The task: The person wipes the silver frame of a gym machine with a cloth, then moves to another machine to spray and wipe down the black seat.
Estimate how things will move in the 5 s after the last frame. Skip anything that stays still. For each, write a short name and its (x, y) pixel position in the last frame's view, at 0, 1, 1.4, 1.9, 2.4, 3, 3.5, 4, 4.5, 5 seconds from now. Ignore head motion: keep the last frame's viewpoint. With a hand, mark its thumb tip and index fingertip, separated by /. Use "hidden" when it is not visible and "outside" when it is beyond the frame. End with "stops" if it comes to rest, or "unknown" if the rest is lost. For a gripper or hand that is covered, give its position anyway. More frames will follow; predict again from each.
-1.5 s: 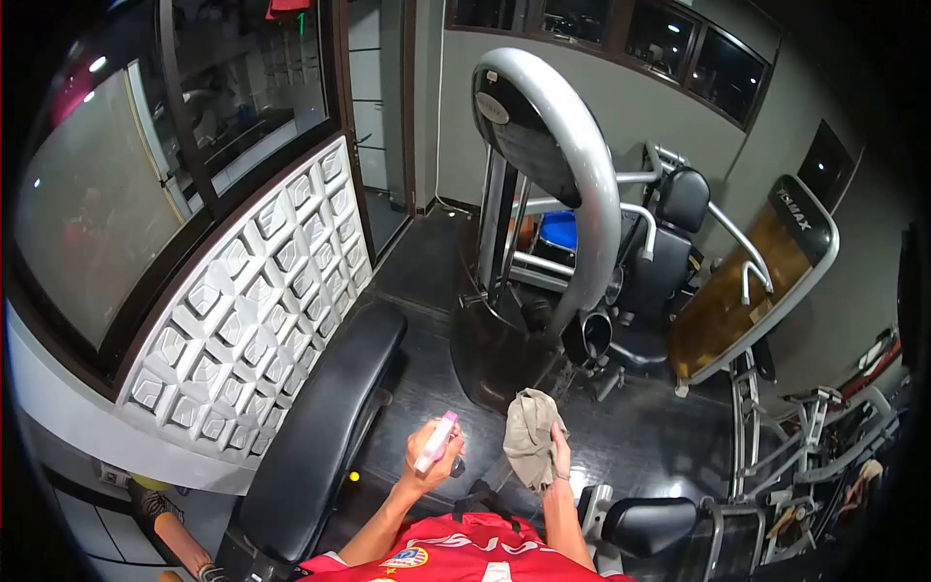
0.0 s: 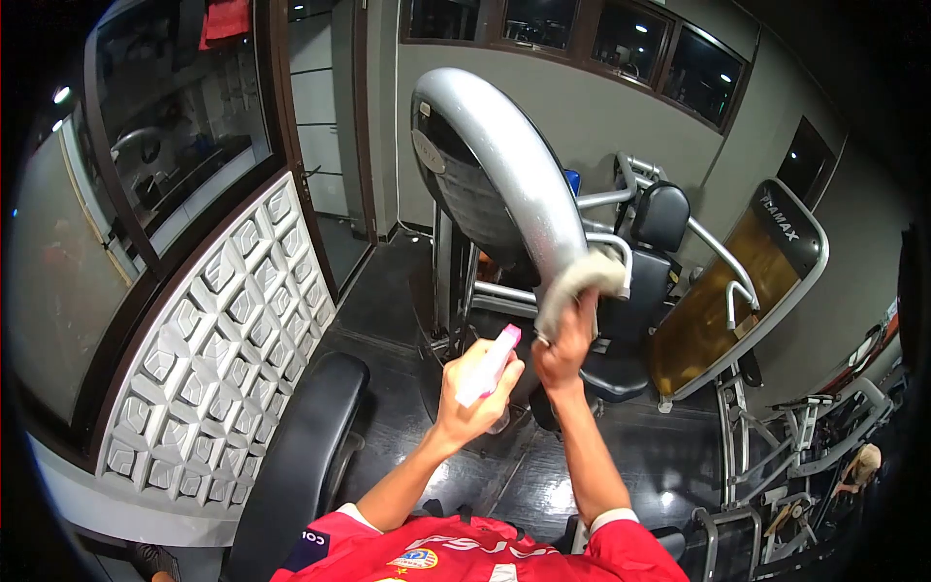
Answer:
beige cleaning cloth: (579, 285) (537, 206) (523, 161) (502, 127) (564, 319) (551, 195) (593, 297) (579, 353) (593, 325) (584, 279)
pink-topped spray bottle: (489, 372) (437, 433) (452, 438) (469, 424) (476, 431) (473, 425) (457, 430) stops
left hand: (512, 361)/(509, 356) (460, 430)/(457, 425) (477, 435)/(475, 430) (493, 420)/(490, 414) (500, 428)/(496, 419) (496, 420)/(492, 413) (478, 427)/(476, 420) (466, 426)/(465, 419) stops
right hand: (557, 314)/(567, 284) (547, 238)/(534, 197) (538, 204)/(522, 160) (528, 156)/(503, 120) (552, 350)/(543, 330) (563, 239)/(549, 199) (596, 299)/(595, 280) (587, 342)/(587, 329) (582, 344)/(593, 326) (558, 310)/(564, 278)

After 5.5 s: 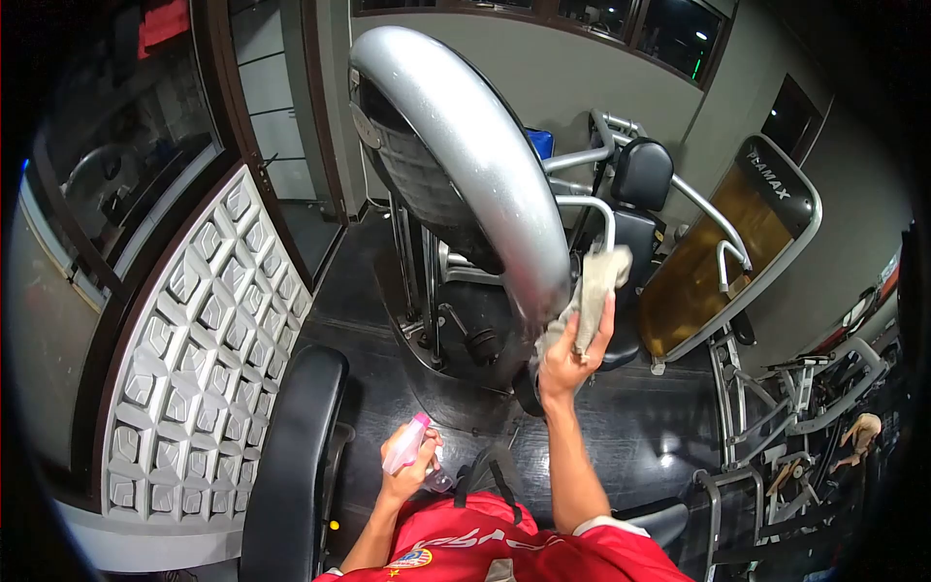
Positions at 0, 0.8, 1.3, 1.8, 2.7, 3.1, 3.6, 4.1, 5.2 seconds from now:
beige cleaning cloth: (594, 295) (493, 391) (524, 359) (538, 387) (532, 246) (437, 73) (522, 275) (436, 63) (563, 254)
pink-topped spray bottle: (415, 448) (408, 448) (397, 456) (397, 451) (402, 450) (408, 459) (404, 465) (406, 467) (449, 466)
left hand: (433, 441)/(432, 436) (427, 442)/(425, 437) (415, 448)/(413, 442) (413, 443)/(412, 438) (422, 444)/(420, 436) (429, 451)/(427, 443) (422, 458)/(420, 451) (427, 459)/(424, 449) (472, 463)/(471, 453)
right hand: (567, 316)/(602, 289) (510, 371)/(518, 351) (514, 339)/(513, 306) (565, 365)/(547, 348) (502, 290)/(494, 243) (429, 112)/(396, 81) (512, 321)/(496, 293) (458, 97)/(428, 64) (570, 291)/(567, 230)

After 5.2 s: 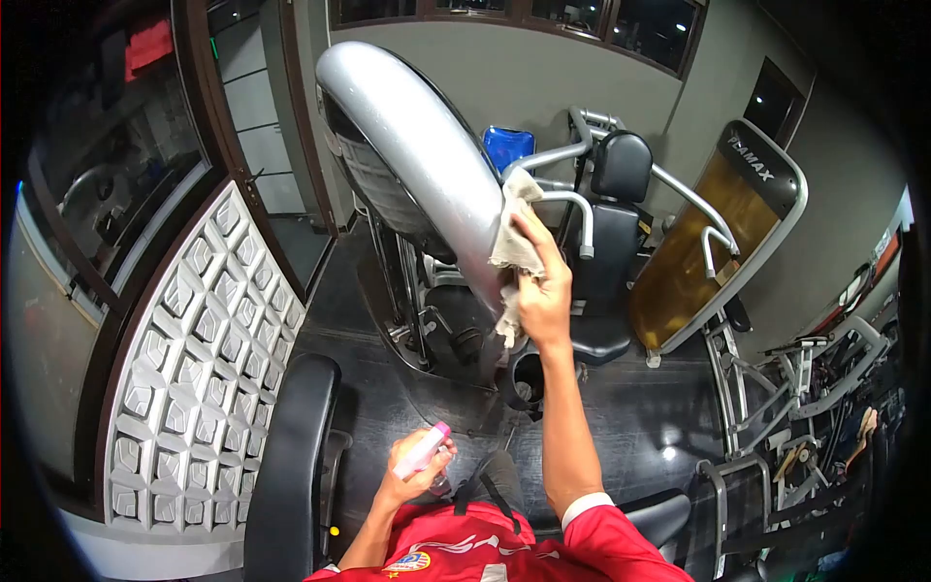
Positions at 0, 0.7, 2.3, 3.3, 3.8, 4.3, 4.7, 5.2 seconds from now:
beige cleaning cloth: (516, 240) (532, 302) (529, 337) (538, 409) (542, 350) (567, 390) (521, 375) (526, 389)
pink-topped spray bottle: (425, 457) (433, 446) (459, 480) (449, 475) (455, 475) (454, 475) (454, 482) (454, 486)
left hand: (448, 454)/(446, 444) (454, 445)/(453, 435) (478, 473)/(471, 463) (465, 466)/(461, 459) (472, 466)/(466, 458) (471, 464)/(465, 458) (471, 472)/(466, 465) (473, 476)/(467, 468)
right hand: (528, 276)/(517, 216) (531, 319)/(538, 293) (524, 352)/(535, 325) (560, 396)/(541, 379) (553, 386)/(540, 360) (579, 394)/(569, 378) (536, 401)/(522, 378) (541, 389)/(529, 374)

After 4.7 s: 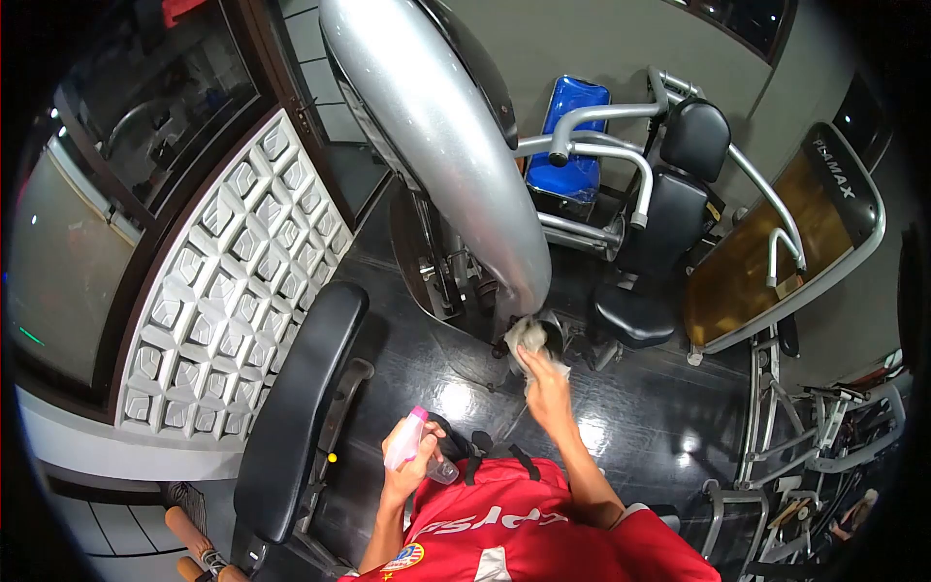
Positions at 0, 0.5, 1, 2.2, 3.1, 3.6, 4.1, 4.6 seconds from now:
beige cleaning cloth: (528, 342) (531, 360) (504, 209) (534, 247) (373, 60) (473, 216) (352, 79) (457, 203)
pink-topped spray bottle: (415, 442) (413, 447) (415, 446) (399, 439) (389, 457) (392, 449) (405, 441) (416, 436)
left hand: (435, 437)/(433, 428) (435, 442)/(433, 432) (437, 442)/(436, 431) (419, 431)/(418, 420) (407, 446)/(404, 436) (410, 439)/(407, 429) (425, 433)/(423, 423) (442, 428)/(435, 417)
right hand: (539, 376)/(528, 346) (547, 364)/(538, 344) (506, 264)/(494, 227) (510, 286)/(516, 259) (379, 107)/(346, 93) (478, 237)/(455, 221) (398, 101)/(356, 48) (485, 247)/(450, 195)

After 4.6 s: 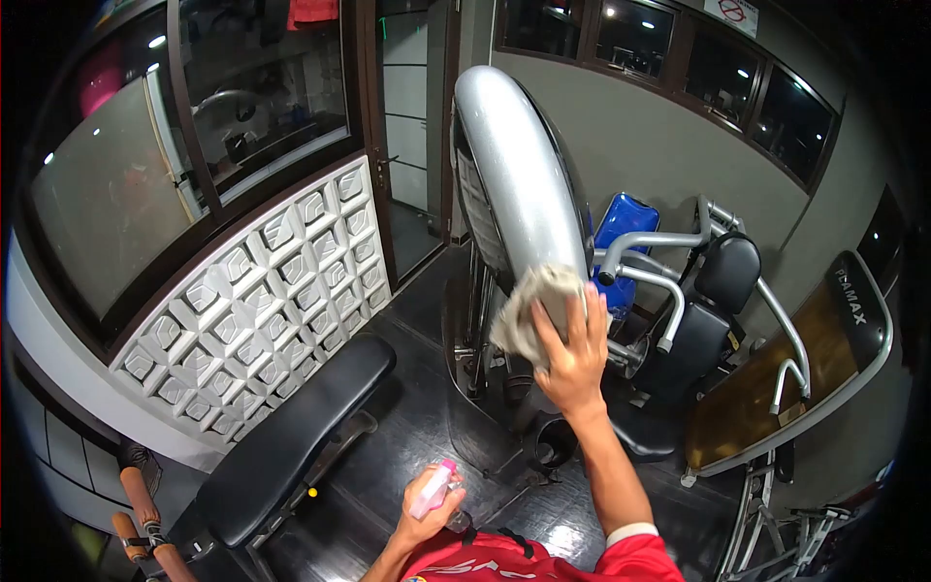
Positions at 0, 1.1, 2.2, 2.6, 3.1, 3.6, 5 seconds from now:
beige cleaning cloth: (535, 308) (541, 299) (573, 400) (588, 330) (587, 372) (525, 297) (524, 435)
pink-topped spray bottle: (436, 492) (438, 481) (438, 478) (443, 477) (439, 467) (403, 430) (366, 327)
left hand: (462, 490)/(459, 480) (460, 481)/(456, 467) (456, 478)/(454, 466) (462, 476)/(461, 463) (461, 468)/(458, 453) (427, 438)/(421, 415) (391, 335)/(385, 325)
right hand: (545, 349)/(536, 302) (542, 337)/(530, 306) (586, 380)/(584, 357) (583, 362)/(597, 318) (583, 387)/(607, 358) (510, 324)/(502, 291) (541, 445)/(570, 435)

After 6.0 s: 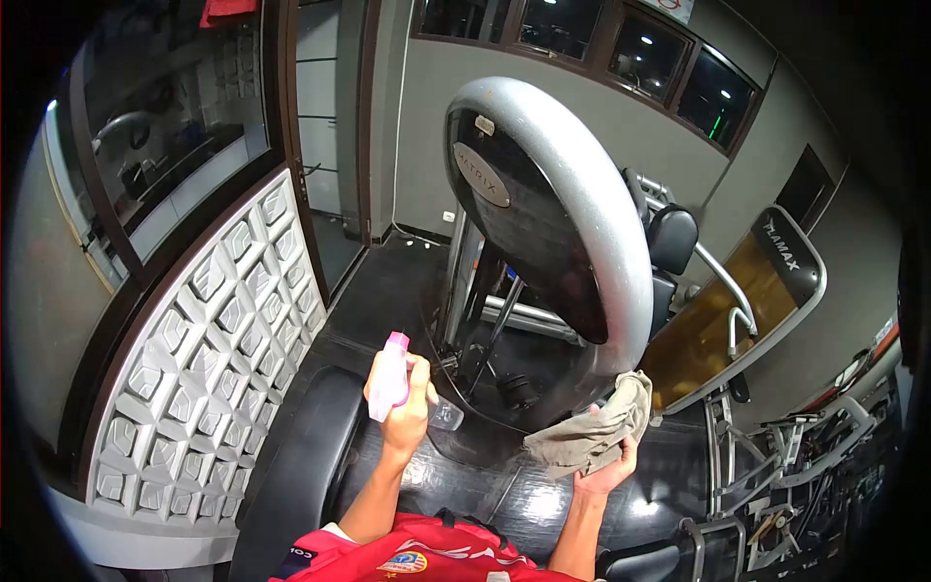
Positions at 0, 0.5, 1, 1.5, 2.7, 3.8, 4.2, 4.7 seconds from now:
beige cleaning cloth: (596, 429) (569, 295) (533, 190) (530, 224) (511, 252) (578, 246) (513, 127) (536, 210)
pink-topped spray bottle: (399, 383) (393, 376) (343, 385) (332, 383) (320, 394) (343, 378) (346, 383) (338, 391)
left hand: (423, 362)/(415, 363) (420, 376)/(414, 367) (365, 387)/(364, 380) (354, 388)/(353, 382) (339, 398)/(340, 393) (362, 384)/(363, 378) (366, 391)/(367, 383) (356, 395)/(357, 390)
right hand: (628, 434)/(619, 404) (558, 322)/(564, 284) (486, 187)/(478, 153) (525, 246)/(515, 203) (480, 262)/(474, 225) (579, 266)/(574, 219) (473, 128)/(469, 104) (549, 234)/(547, 200)

